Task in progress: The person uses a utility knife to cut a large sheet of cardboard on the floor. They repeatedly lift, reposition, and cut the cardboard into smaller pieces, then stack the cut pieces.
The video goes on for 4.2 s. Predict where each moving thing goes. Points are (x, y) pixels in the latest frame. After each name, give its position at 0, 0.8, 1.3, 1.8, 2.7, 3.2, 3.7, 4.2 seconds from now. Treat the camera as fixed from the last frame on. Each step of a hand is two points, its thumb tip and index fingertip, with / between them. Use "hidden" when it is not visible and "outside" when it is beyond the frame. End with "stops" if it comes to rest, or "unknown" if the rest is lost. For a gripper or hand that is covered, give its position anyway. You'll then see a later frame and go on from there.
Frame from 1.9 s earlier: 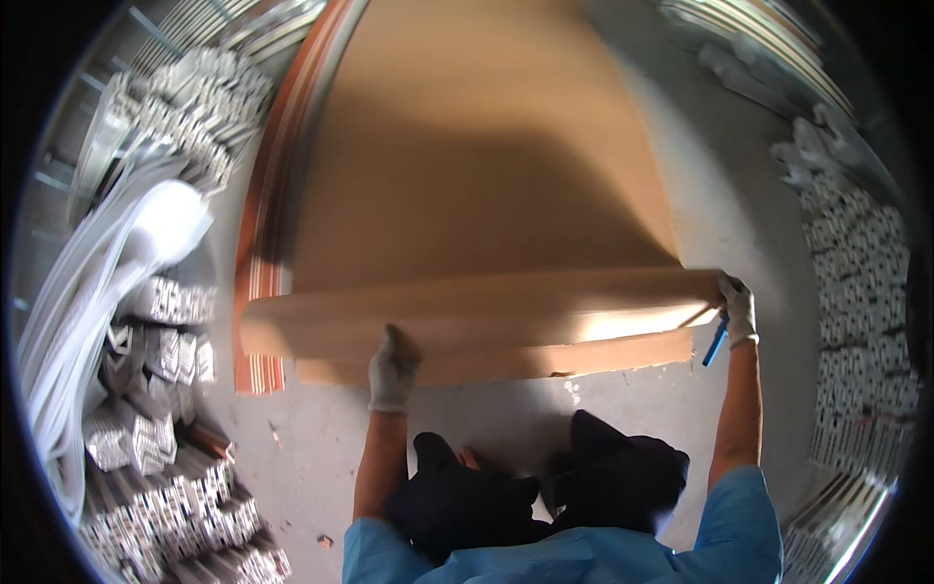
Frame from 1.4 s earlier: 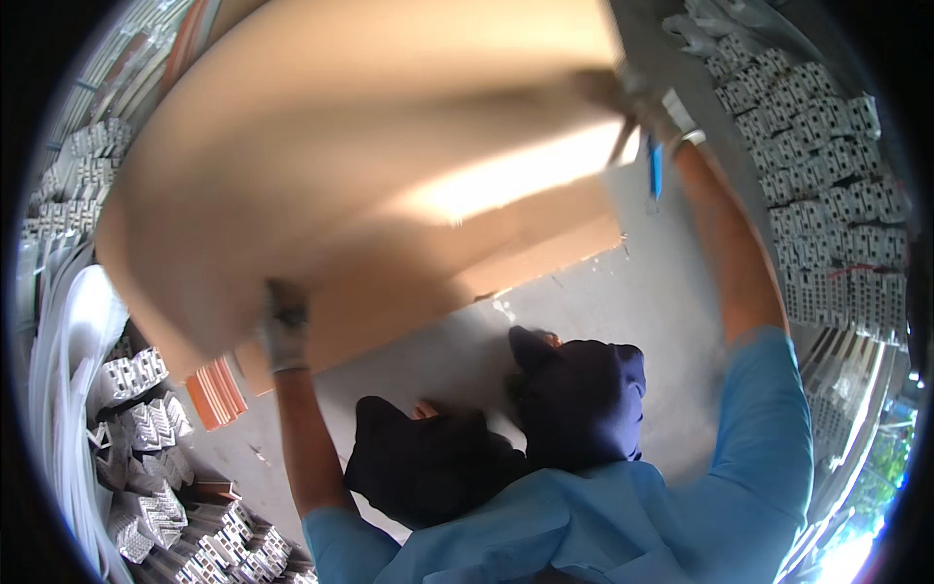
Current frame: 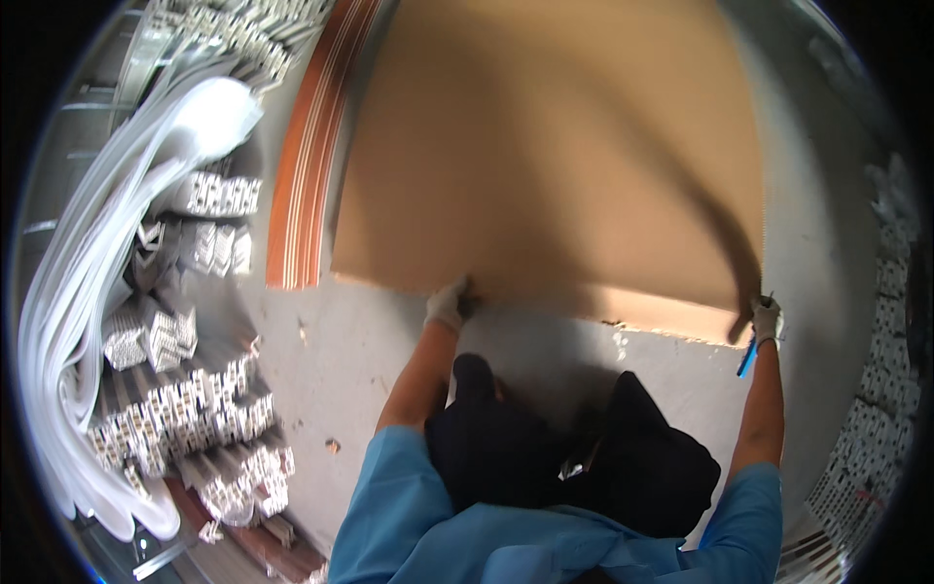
long brown cardboard sheet: (555, 153) (583, 107) (587, 146) (586, 143) (584, 159) (588, 151) (591, 152) (593, 145)
blue utility knife: (750, 353) (742, 351) (753, 330) (751, 337) (754, 340) (755, 333) (751, 336) (749, 345)
left hand: (463, 275)/(463, 275) (457, 276)/(460, 275) (454, 271)/(459, 282) (455, 274)/(460, 281) (453, 278)/(457, 288) (442, 275)/(453, 281) stops

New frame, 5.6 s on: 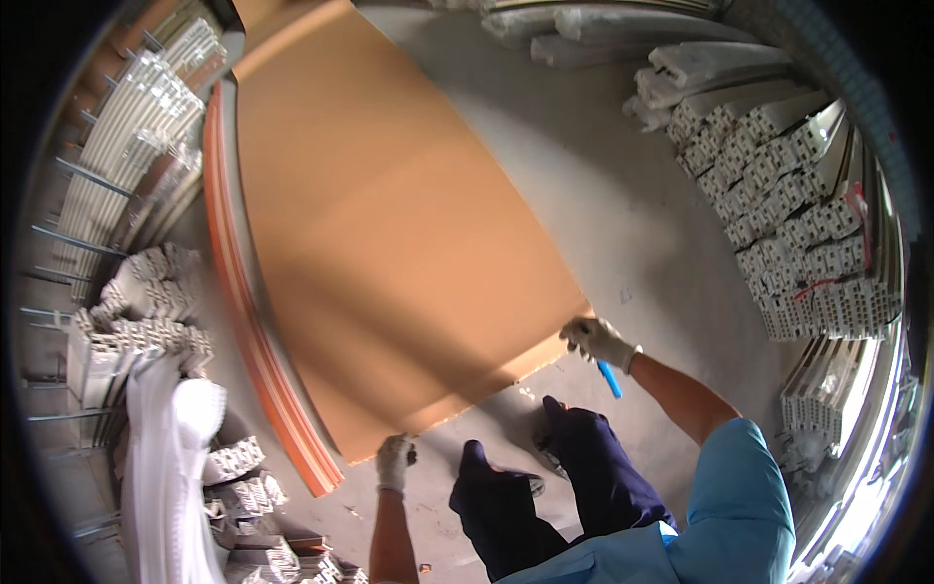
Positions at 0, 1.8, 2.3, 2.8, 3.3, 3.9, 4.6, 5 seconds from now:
long brown cardboard sheet: (394, 241) (339, 100) (339, 100) (339, 100) (339, 100) (339, 100) (314, 32) (317, 27)
blue utility knife: (606, 374) outside (348, 33) outside outside outside outside (367, 6)
left hand: (406, 434)/(409, 440) (211, 231)/(223, 246) (179, 136)/(185, 143) (220, 61)/(224, 63) (228, 20)/(230, 21) (243, 61)/(242, 65) (287, 52)/(289, 48) (257, 76)/(258, 72)
right hand: (567, 331)/(565, 338) outside (337, 40)/(344, 40) outside outside outside outside (362, 9)/(366, 11)

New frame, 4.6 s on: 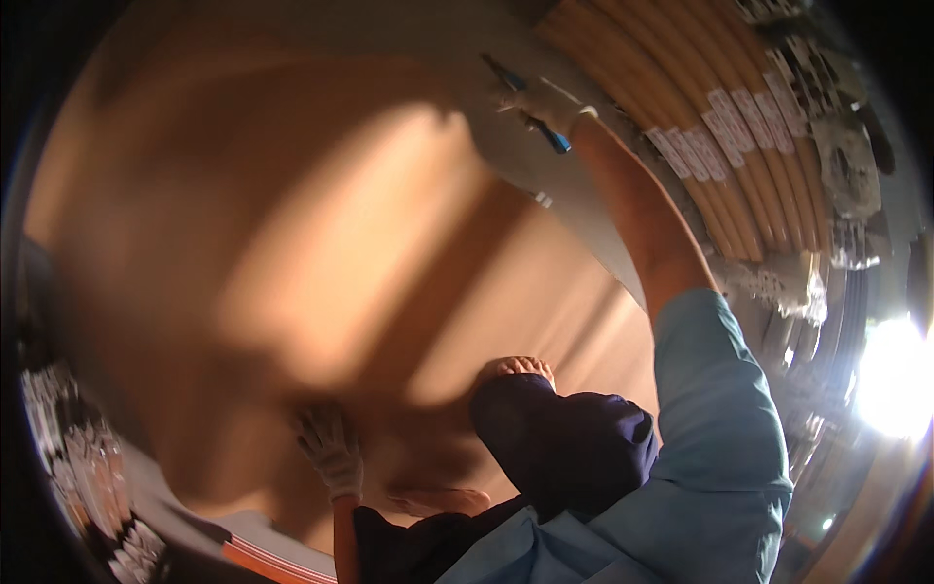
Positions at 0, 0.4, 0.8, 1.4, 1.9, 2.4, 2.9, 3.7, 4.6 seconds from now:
long brown cardboard sheet: (314, 263) (326, 251) (329, 276) (317, 296) (316, 300) (321, 303) (318, 312) (324, 309) (327, 345)
blue utility knife: (537, 117) (546, 172) (541, 176) (551, 175) (565, 179) (574, 183) (568, 172) (573, 187) (590, 182)
left hand: (351, 431)/(331, 409) (291, 488)/(272, 474) (290, 528)/(292, 530) (281, 533)/(292, 529) (291, 532)/(295, 529) (294, 533)/(297, 531) (292, 539)/(295, 536) (301, 536)/(297, 541) (315, 534)/(309, 534)
right hand: (497, 101)/(499, 106) (533, 186)/(545, 194) (535, 190)/(547, 197) (545, 189)/(554, 196) (556, 195)/(564, 201) (565, 195)/(574, 204) (556, 180)/(566, 192) (555, 190)/(569, 206) (568, 196)/(584, 190)

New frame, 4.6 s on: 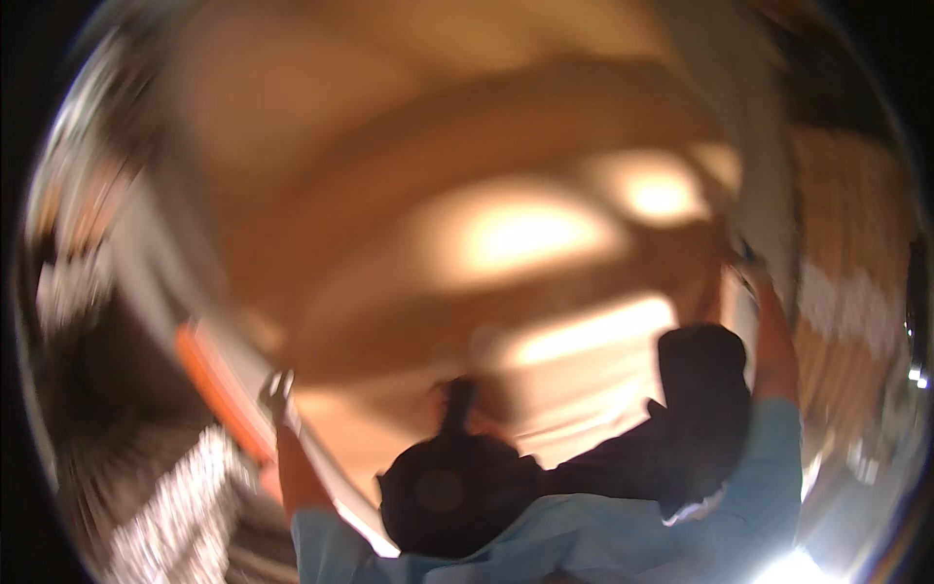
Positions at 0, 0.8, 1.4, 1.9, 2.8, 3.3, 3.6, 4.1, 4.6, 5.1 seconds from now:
long brown cardboard sheet: (467, 204) (412, 214) (418, 208) (431, 209) (440, 212) (453, 250) (494, 162) stops
blue utility knife: (749, 260) (347, 310) (306, 366) (327, 361) (318, 364) (457, 329) (514, 321) (574, 306) (744, 255) (735, 233)
left hand: (289, 374)/(280, 369) (300, 353)/(301, 358) (304, 353)/(306, 353) (304, 351)/(304, 353) (304, 354)/(307, 360) (295, 359)/(298, 363) (333, 331)/(315, 319) (480, 342)/(460, 307) (475, 346)/(452, 309) (466, 347)/(442, 309)
right hand: (729, 256)/(740, 261) (351, 320)/(339, 303) (311, 368)/(317, 357) (333, 362)/(337, 349) (323, 366)/(328, 351) (470, 334)/(476, 318) (532, 321)/(534, 311) (586, 305)/(576, 299) (740, 267)/(727, 255) (724, 220)/(732, 231)

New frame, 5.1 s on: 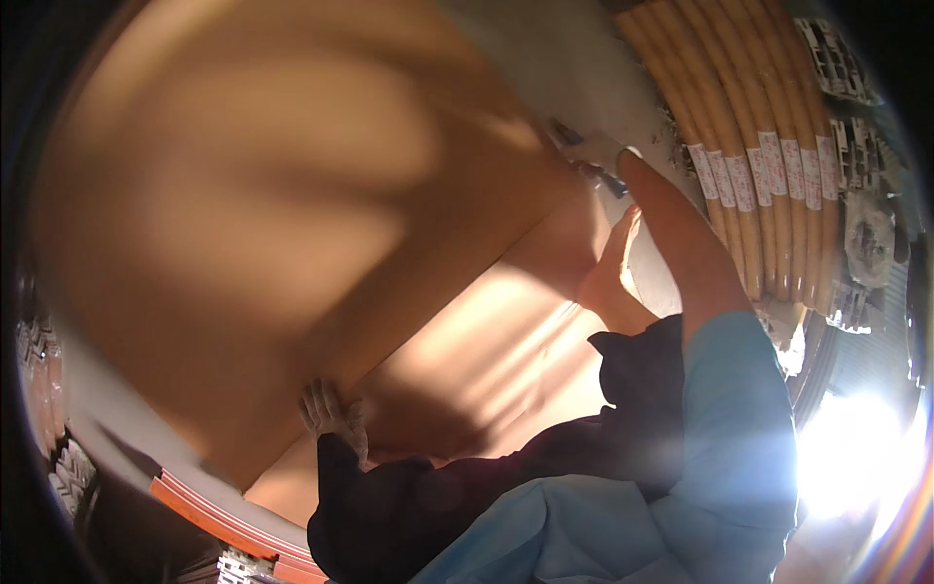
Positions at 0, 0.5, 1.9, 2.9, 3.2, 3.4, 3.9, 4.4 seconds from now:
long brown cardboard sheet: (299, 212) (285, 242) (255, 274) (270, 233) (259, 240) (253, 230) (239, 253) (239, 253)
blue utility knife: (587, 158) (677, 84) (561, 213) (525, 176) (520, 162) (519, 161) (296, 401) (230, 452)
left hand: (357, 404)/(322, 380) (360, 402)/(311, 380) (201, 456)/(214, 439) (328, 415)/(317, 402) (274, 390)/(267, 392) (212, 441)/(219, 443) (226, 472)/(230, 468) (229, 475)/(229, 469)
right hand: (567, 151)/(584, 156) (615, 30)/(630, 42) (525, 217)/(540, 210) (513, 197)/(512, 172) (497, 175)/(501, 153) (502, 179)/(508, 163) (306, 411)/(295, 392) (246, 455)/(228, 442)

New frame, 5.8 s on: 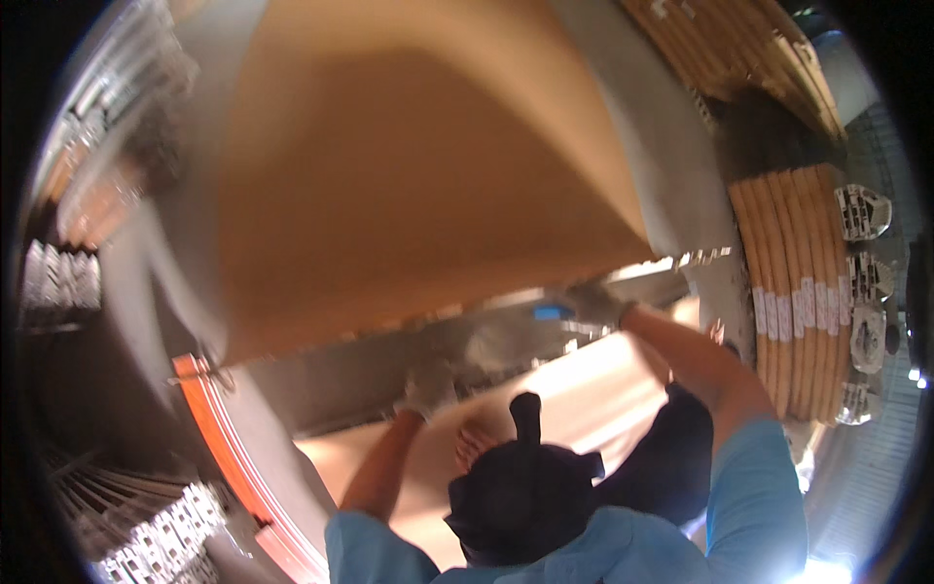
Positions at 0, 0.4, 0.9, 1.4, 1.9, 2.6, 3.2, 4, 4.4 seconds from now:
long brown cardboard sheet: (423, 168) (423, 168) (423, 168) (423, 168) (423, 168) (423, 168) (423, 168) (423, 168) (460, 247)
blue utility knife: (550, 312) (550, 311) (576, 317) (606, 360) (569, 366) (603, 355) (613, 358) (585, 365) (649, 342)
silver aluminium bar: (504, 372) (515, 366) (526, 339) (555, 378) (548, 375) (504, 390) (517, 394) (560, 377) (550, 383)
left hand: (452, 381)/(448, 369) (458, 389)/(457, 367) (449, 360)/(442, 345) (454, 410)/(443, 396) (445, 415)/(435, 405) (463, 405)/(457, 399) (474, 422)/(466, 410) (431, 388)/(444, 380) (418, 333)/(422, 327)
right hand: (561, 322)/(531, 303) (571, 320)/(563, 304) (590, 324)/(579, 300) (603, 358)/(596, 342) (579, 369)/(571, 349) (604, 363)/(597, 343) (612, 365)/(606, 347) (599, 359)/(592, 344) (656, 353)/(652, 336)

